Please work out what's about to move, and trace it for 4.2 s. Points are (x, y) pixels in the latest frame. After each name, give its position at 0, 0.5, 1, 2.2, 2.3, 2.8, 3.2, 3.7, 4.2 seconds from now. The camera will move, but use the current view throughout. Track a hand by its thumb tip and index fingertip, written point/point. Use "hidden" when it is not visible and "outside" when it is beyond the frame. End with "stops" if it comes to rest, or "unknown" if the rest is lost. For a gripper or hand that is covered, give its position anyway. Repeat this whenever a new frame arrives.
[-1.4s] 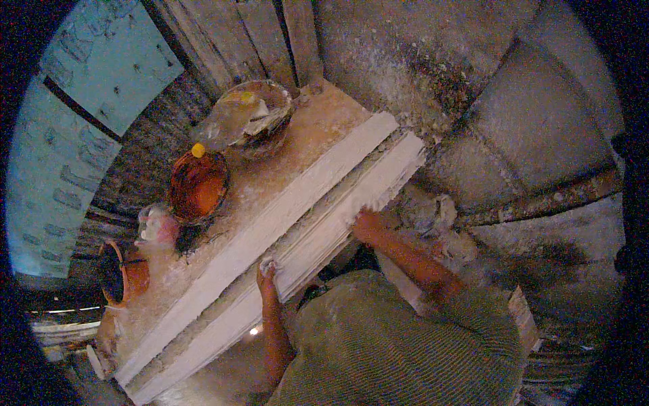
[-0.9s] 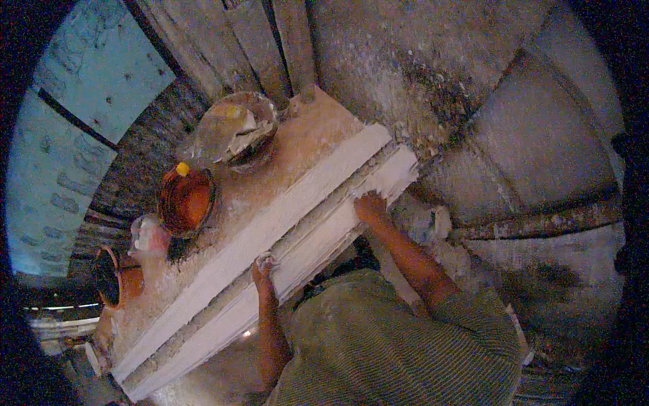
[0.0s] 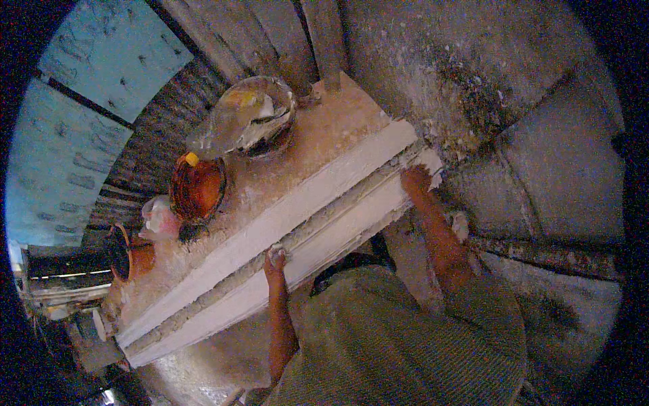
lump of white plaster: (278, 253) (277, 250) (281, 246) (325, 284) (324, 286) (329, 273) (335, 273) (332, 276) (284, 301)
left hand: (281, 253)/(273, 245) (283, 250)/(277, 241) (289, 245)/(282, 238) (334, 283)/(322, 282) (332, 284)/(320, 283) (334, 274)/(326, 269) (340, 269)/(332, 264) (336, 276)/(325, 273) (287, 298)/(278, 295)
right hand: (402, 176)/(411, 170) (333, 251)/(344, 246) (383, 191)/(390, 191) (330, 268)/(315, 263) (330, 267)/(315, 261) (401, 204)/(391, 198) (451, 183)/(444, 172) (375, 226)/(368, 215) (304, 272)/(295, 263)

